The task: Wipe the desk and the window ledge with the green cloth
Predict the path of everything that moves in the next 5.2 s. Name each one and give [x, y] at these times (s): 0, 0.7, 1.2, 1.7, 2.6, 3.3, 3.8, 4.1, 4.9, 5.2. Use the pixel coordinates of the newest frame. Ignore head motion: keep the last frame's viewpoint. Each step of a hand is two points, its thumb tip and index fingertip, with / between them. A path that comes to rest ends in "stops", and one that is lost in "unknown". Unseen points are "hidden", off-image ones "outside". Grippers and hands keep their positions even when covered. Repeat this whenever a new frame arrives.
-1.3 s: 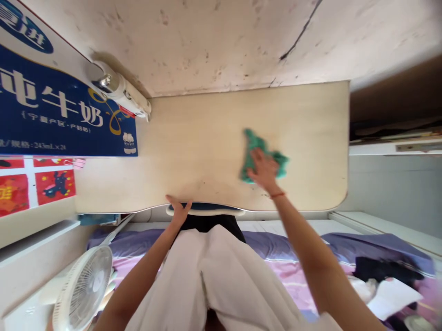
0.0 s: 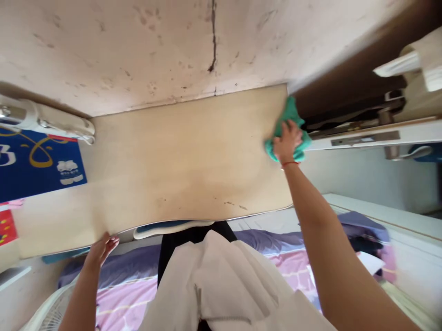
green cloth: [289, 131] [143, 181] [263, 190] [198, 193] [105, 201] [227, 185] [88, 193] [60, 197] [264, 193] [235, 179]
left hand: [116, 234]/[108, 236] [111, 231]/[118, 227] [115, 228]/[117, 225] [110, 229]/[118, 229] [145, 252]/[142, 254] unknown
right hand: [276, 139]/[281, 123] [145, 202]/[128, 192] [245, 190]/[252, 175] [189, 211]/[185, 195] [84, 222]/[81, 218] [205, 180]/[216, 169] [65, 217]/[57, 203] [34, 223]/[30, 210] [247, 192]/[253, 180] [212, 178]/[218, 164]

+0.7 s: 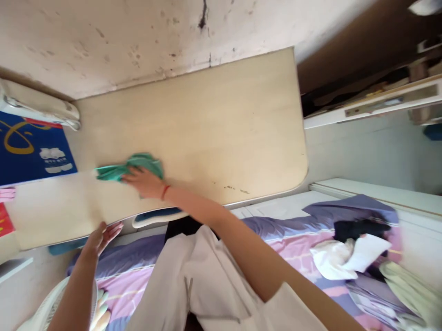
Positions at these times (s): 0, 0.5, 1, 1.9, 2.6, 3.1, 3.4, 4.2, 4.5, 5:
green cloth: [137, 169] [266, 172] [196, 180] [100, 192] [227, 169] [83, 186] [54, 191] [267, 176] [235, 161] [211, 87]
left hand: [110, 223]/[117, 218] [113, 219]/[115, 216] [108, 220]/[117, 220] [146, 242]/[143, 243] unknown
right hand: [140, 190]/[122, 181] [246, 173]/[253, 157] [188, 199]/[183, 183] [78, 213]/[77, 211] [203, 165]/[214, 153] [61, 210]/[51, 196] [30, 218]/[25, 205] [248, 175]/[255, 162] [210, 163]/[216, 148] [201, 103]/[195, 83]

